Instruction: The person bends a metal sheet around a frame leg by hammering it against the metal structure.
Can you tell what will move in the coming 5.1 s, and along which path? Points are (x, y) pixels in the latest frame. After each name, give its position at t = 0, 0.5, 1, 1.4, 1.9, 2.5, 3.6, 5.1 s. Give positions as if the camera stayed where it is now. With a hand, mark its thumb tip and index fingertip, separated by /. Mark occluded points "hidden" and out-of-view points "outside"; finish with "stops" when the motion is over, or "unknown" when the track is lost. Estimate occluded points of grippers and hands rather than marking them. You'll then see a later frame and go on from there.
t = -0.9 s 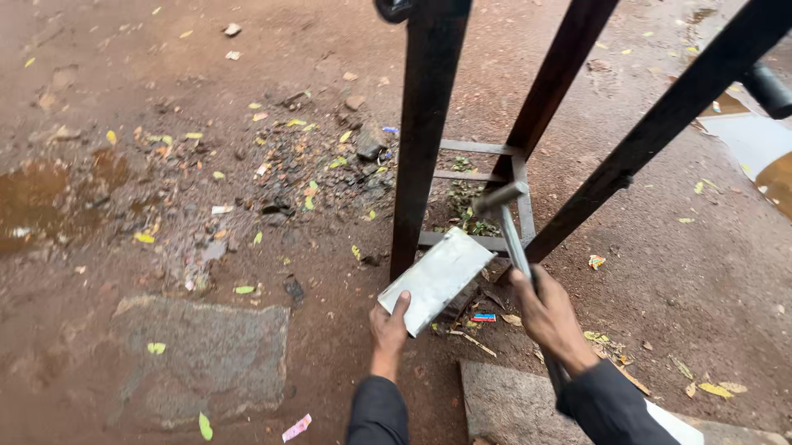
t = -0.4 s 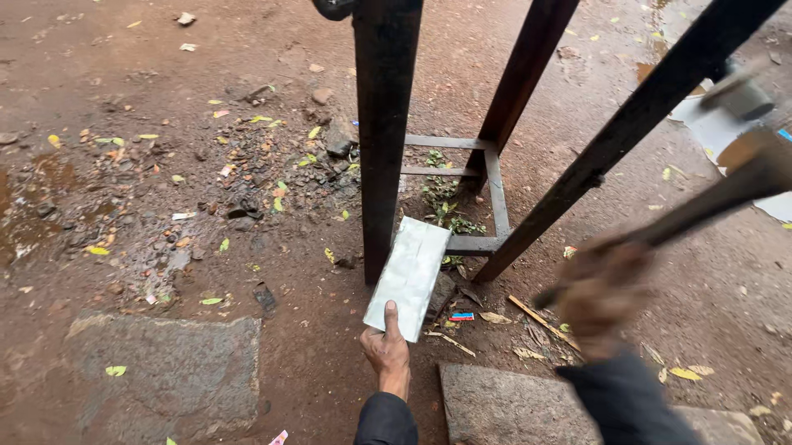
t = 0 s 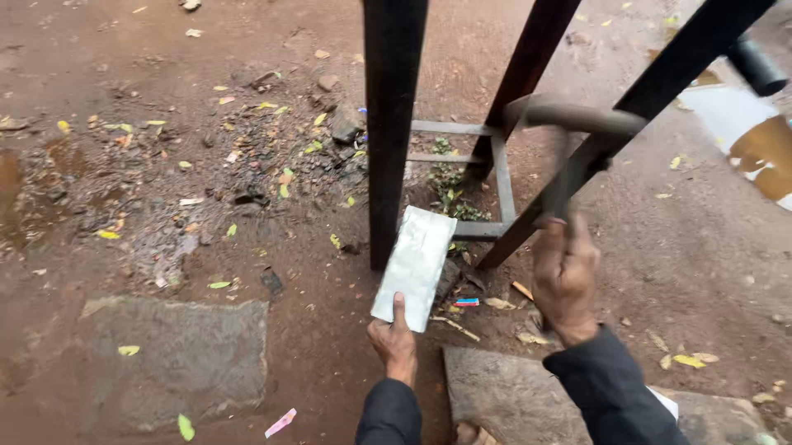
metal sheet with folded edges: (415, 268) (423, 270) (418, 283) (413, 277) (457, 358) (432, 278) (432, 283) (426, 268)
steel hammer: (563, 179) (520, 227) (499, 236) (508, 239) (499, 281) (543, 273) (482, 231) (524, 244)
left hand: (401, 295)/(406, 305) (404, 298)/(404, 312) (403, 307)/(400, 309) (398, 305)/(396, 300) (429, 292)/(425, 294) (401, 275)/(392, 280) (401, 264)/(381, 265) (399, 266)/(389, 282)
right hand: (530, 241)/(527, 249) (517, 248)/(518, 260) (512, 256)/(520, 266) (499, 280)/(520, 287) (465, 332)/(488, 319) (521, 292)/(522, 300) (491, 247)/(500, 247) (530, 265)/(528, 277)

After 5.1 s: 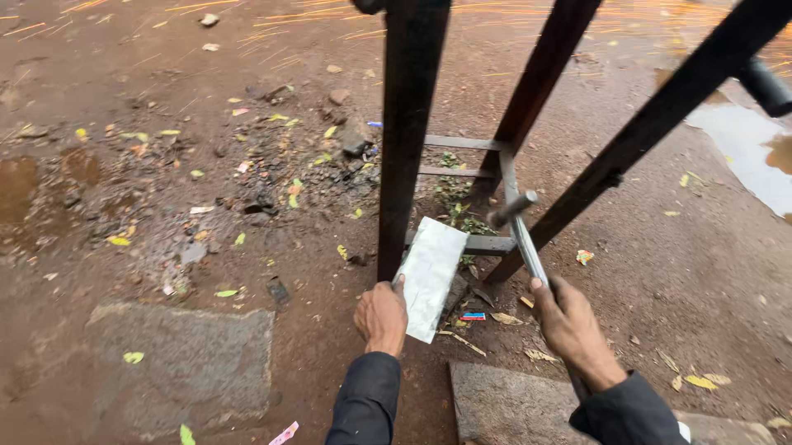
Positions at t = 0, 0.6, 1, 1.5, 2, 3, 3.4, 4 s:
metal sheet with folded edges: (428, 278) (428, 279) (426, 279) (427, 276) (432, 275) (516, 369) (581, 363) (534, 355)
steel hammer: (530, 256) (557, 224) (553, 215) (507, 251) (497, 242) outside outside outside
flat metal sheet: (684, 431) (684, 431) (684, 431) (684, 431) (684, 431) (684, 431) outside (691, 353)
left hand: (401, 276)/(391, 292) (401, 279)/(393, 295) (400, 279)/(390, 295) (402, 279)/(390, 295) (402, 282)/(389, 297) (506, 364)/(501, 364) (576, 364)/(567, 355) (518, 327)/(512, 324)
right hand: (535, 277)/(532, 289) (559, 266)/(558, 275) (538, 252)/(543, 258) (518, 256)/(528, 261) (501, 269)/(513, 269) outside outside (599, 387)/(609, 357)

